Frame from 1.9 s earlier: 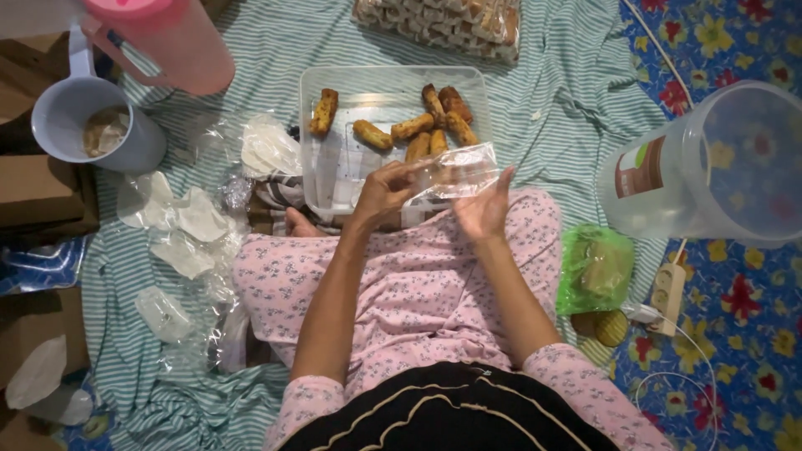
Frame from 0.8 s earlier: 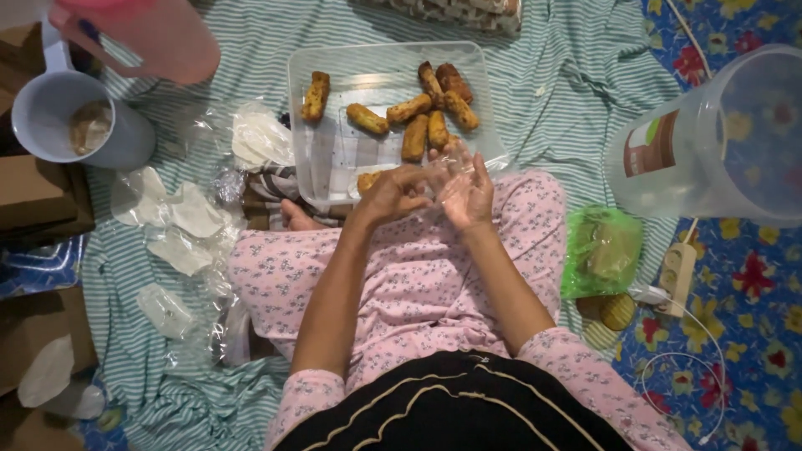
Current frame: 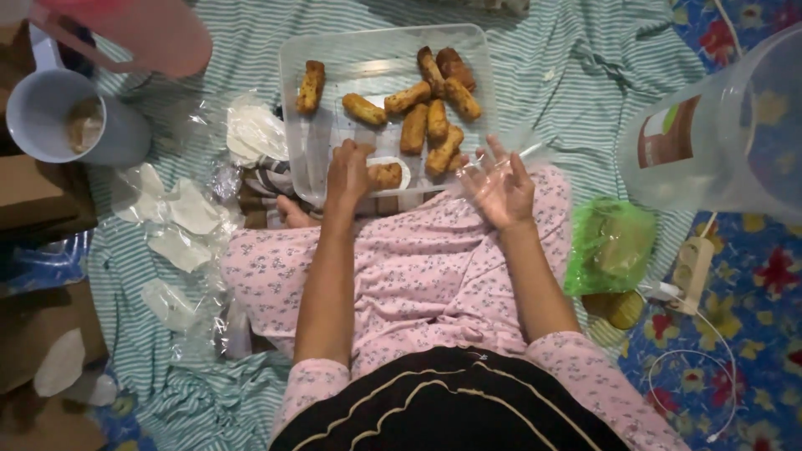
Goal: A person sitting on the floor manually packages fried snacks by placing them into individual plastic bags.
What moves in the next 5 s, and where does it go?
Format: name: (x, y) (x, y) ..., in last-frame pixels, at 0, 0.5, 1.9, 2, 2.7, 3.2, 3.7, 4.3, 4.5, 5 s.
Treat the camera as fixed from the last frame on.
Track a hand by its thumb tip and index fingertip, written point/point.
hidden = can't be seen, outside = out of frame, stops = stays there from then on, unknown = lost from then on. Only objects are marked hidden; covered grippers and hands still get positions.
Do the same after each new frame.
small clear plastic bag: (504, 167) (500, 172) (498, 169) (498, 170) (499, 168) (498, 168) (499, 175) (522, 172) (515, 166) (501, 165)
fried snack on white paper liner: (383, 175) (399, 172) (385, 158) (384, 150) (386, 149) (387, 149) (388, 158) (408, 174) (404, 211) (389, 211)
left hand: (377, 169)/(374, 151) (374, 162)/(370, 157) (363, 157)/(356, 142) (361, 152)/(355, 140) (388, 178)/(364, 141) (380, 164)/(364, 142) (386, 167)/(376, 146) (406, 181)/(405, 152) (417, 211)/(422, 173) (416, 211)/(419, 177)
right hand: (515, 152)/(492, 136) (512, 156)/(490, 136) (508, 156)/(487, 138) (508, 157)/(487, 139) (508, 158)/(486, 139) (506, 158)/(485, 139) (523, 154)/(494, 138) (553, 149)/(520, 133) (545, 145)/(513, 129) (529, 143)/(497, 126)

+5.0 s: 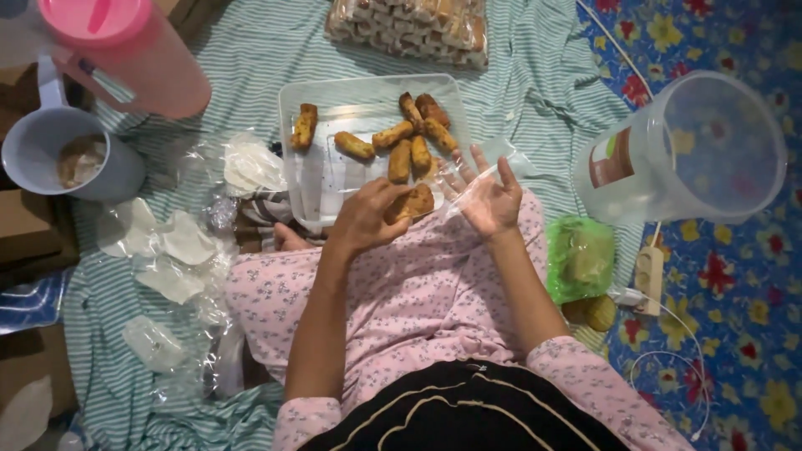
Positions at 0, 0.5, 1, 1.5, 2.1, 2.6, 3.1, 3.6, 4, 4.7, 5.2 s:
small clear plastic bag: (482, 179) (481, 175) (480, 170) (477, 173) (472, 173) (474, 172) (470, 168) (427, 200) (424, 214) (454, 169) (459, 163)
fried snack on white paper liner: (411, 203) (420, 202) (429, 198) (431, 193) (433, 190) (440, 185) (440, 179) (423, 227) (425, 241) (449, 175) (448, 173)
left hand: (408, 224)/(409, 192) (417, 221)/(417, 190) (428, 217)/(427, 187) (434, 205)/(427, 177) (437, 204)/(428, 176) (429, 208)/(429, 191) (432, 201)/(433, 190) (413, 183)/(412, 183) (406, 183)/(400, 179) (432, 205)/(417, 181) (435, 209)/(432, 186)
right hand: (506, 158)/(477, 145) (496, 159)/(470, 145) (482, 163)/(468, 144) (462, 168)/(455, 148) (461, 167)/(450, 152) (468, 165)/(455, 154) (456, 164)/(448, 152) (422, 207)/(413, 199) (418, 223)/(410, 216) (478, 149)/(453, 145) (486, 148)/(454, 143)

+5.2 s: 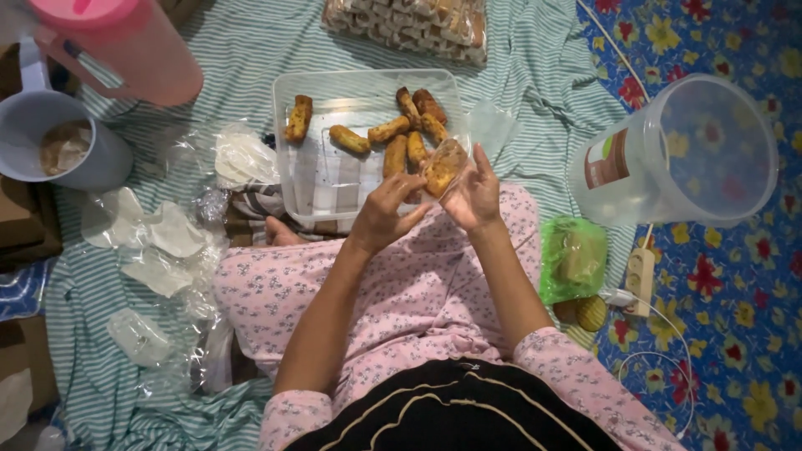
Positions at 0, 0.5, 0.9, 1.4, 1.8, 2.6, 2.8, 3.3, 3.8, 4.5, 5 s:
small clear plastic bag: (454, 159) (452, 158) (455, 150) (456, 143) (455, 146) (442, 153) (442, 152) (438, 152) (438, 151) (435, 166) (436, 161)
fried snack on white paper liner: (442, 169) (440, 170) (443, 165) (442, 162) (444, 166) (441, 160) (440, 156) (438, 152) (438, 148) (439, 164) (440, 158)
left hand: (429, 204)/(427, 181) (425, 196)/(426, 183) (420, 193)/(423, 182) (421, 190)/(422, 184) (423, 192)/(427, 189) (416, 184)/(408, 182) (417, 184)/(401, 170) (414, 180)/(400, 170) (417, 181)/(403, 167) (417, 186)/(415, 183) (425, 194)/(416, 187)
right hand: (480, 145)/(449, 139) (473, 147)/(443, 144) (476, 138)/(449, 130) (486, 132)/(449, 110) (475, 132)/(456, 108) (436, 153)/(432, 127) (429, 155)/(425, 132) (414, 166)/(412, 147) (421, 163)/(412, 152) (460, 134)/(442, 124) (437, 152)/(436, 141)

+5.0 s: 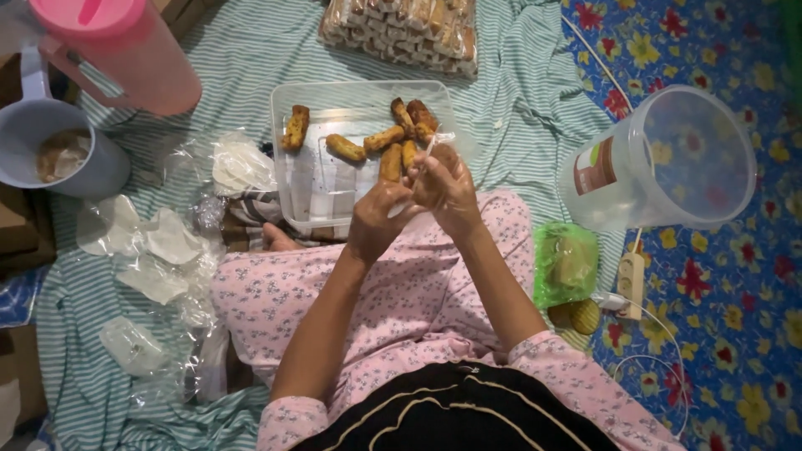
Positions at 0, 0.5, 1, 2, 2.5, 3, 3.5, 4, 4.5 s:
small clear plastic bag: (432, 168) (430, 166) (429, 167) (437, 177) (436, 174) (469, 195) (470, 198) (470, 191) (473, 197)
fried snack on white paper liner: (436, 165) (432, 162) (433, 162) (446, 168) (446, 168) (479, 183) (476, 188) (475, 184) (480, 190)
left hand: (421, 201)/(413, 193) (415, 202)/(399, 198) (414, 199)/(390, 208) (411, 198)/(391, 211) (404, 198)/(405, 200) (386, 192)/(380, 148) (389, 200)/(379, 192) (393, 204)/(378, 201) (408, 215)/(391, 201)
right hand: (433, 160)/(432, 149) (411, 168)/(419, 144) (410, 170)/(413, 163) (467, 150)/(441, 145) (473, 153)/(441, 145) (505, 170)/(476, 163) (504, 175)/(479, 168) (501, 174)/(475, 167) (507, 180)/(482, 174)

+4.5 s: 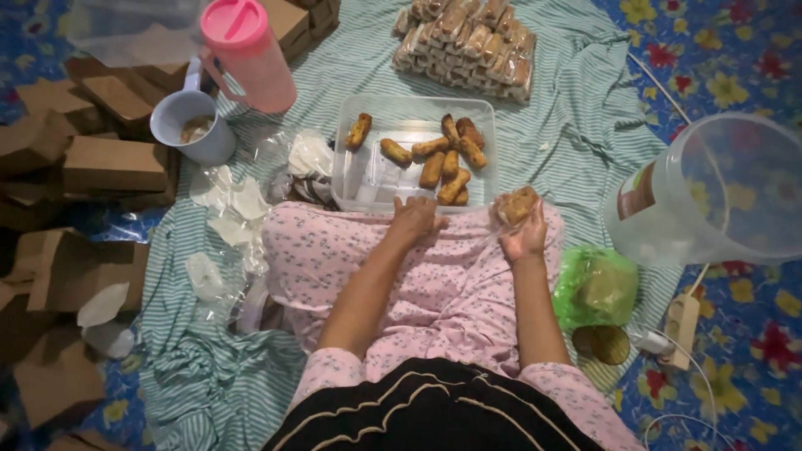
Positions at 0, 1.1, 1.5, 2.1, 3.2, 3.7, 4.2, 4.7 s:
small clear plastic bag: (510, 210) (508, 215) (505, 216) (461, 221) (438, 215) stops
fried snack on white paper liner: (518, 204) (515, 207) (511, 206) (453, 213) (437, 211) stops
left hand: (445, 221)/(433, 207) (429, 216)/(423, 211) (425, 226)/(418, 226) (429, 188)/(433, 172) (426, 193)/(426, 196) (425, 193)/(425, 199) stops
right hand: (545, 197)/(520, 189) (539, 199)/(522, 192) (542, 197)/(512, 190) (483, 171)/(440, 212) (448, 196)/(449, 197) (453, 197)/(458, 202) (454, 197)/(459, 200) (452, 199)/(463, 207)

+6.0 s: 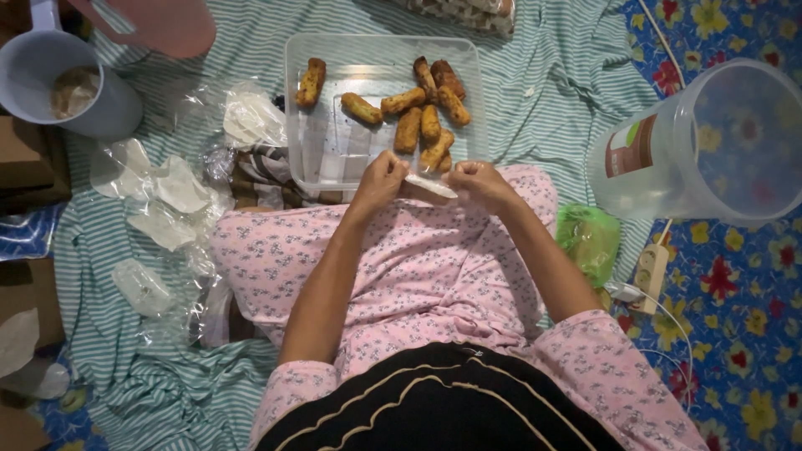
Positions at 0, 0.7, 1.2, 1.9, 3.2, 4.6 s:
small clear plastic bag: (430, 192) (431, 196) (430, 194) (432, 196) (431, 210) (470, 160)
fried snack on white paper liner: (429, 190) (430, 193) (429, 192) (430, 191) (428, 200) (479, 153)
left hand: (412, 165)/(405, 174) (414, 170)/(401, 178) (409, 172)/(416, 174) (426, 196)/(427, 169) (425, 193)/(422, 171) (426, 188)/(444, 179)
right hand: (443, 178)/(458, 186) (438, 186)/(446, 188) (440, 185)/(452, 185) (446, 180)/(447, 177) (420, 205)/(406, 189) (518, 153)/(472, 139)

